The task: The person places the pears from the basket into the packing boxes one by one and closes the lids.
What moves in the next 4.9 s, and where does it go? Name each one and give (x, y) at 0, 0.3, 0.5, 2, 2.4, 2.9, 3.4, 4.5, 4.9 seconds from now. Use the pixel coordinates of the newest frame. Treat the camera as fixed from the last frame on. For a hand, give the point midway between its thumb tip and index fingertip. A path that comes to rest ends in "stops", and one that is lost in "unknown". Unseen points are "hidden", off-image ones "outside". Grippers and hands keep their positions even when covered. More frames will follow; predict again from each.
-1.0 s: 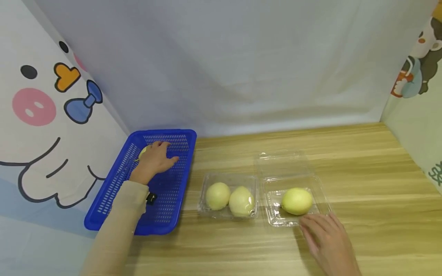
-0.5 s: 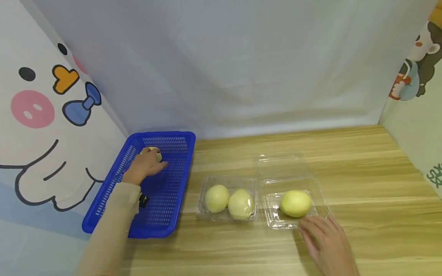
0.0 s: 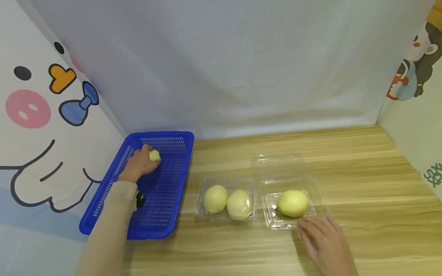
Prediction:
pale yellow pear: (150, 159) (153, 166) (152, 167) (177, 149) (198, 158) (228, 171) (260, 187) (279, 205) (278, 205)
left hand: (156, 155) (159, 160) (159, 162) (185, 147) (204, 154) (234, 167) (264, 184) (282, 201) (282, 200)

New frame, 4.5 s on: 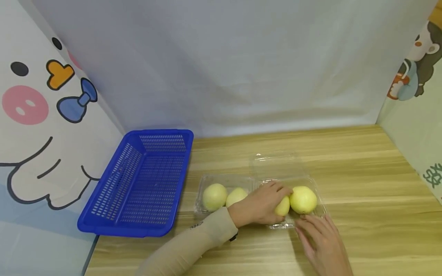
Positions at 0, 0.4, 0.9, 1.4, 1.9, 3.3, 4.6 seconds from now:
left hand: (281, 201) (282, 200) (267, 174) (265, 170) (261, 155) (276, 210) (270, 212)
right hand: (289, 223) (289, 223) (289, 222) (289, 222) (290, 222) (307, 220) (315, 214)

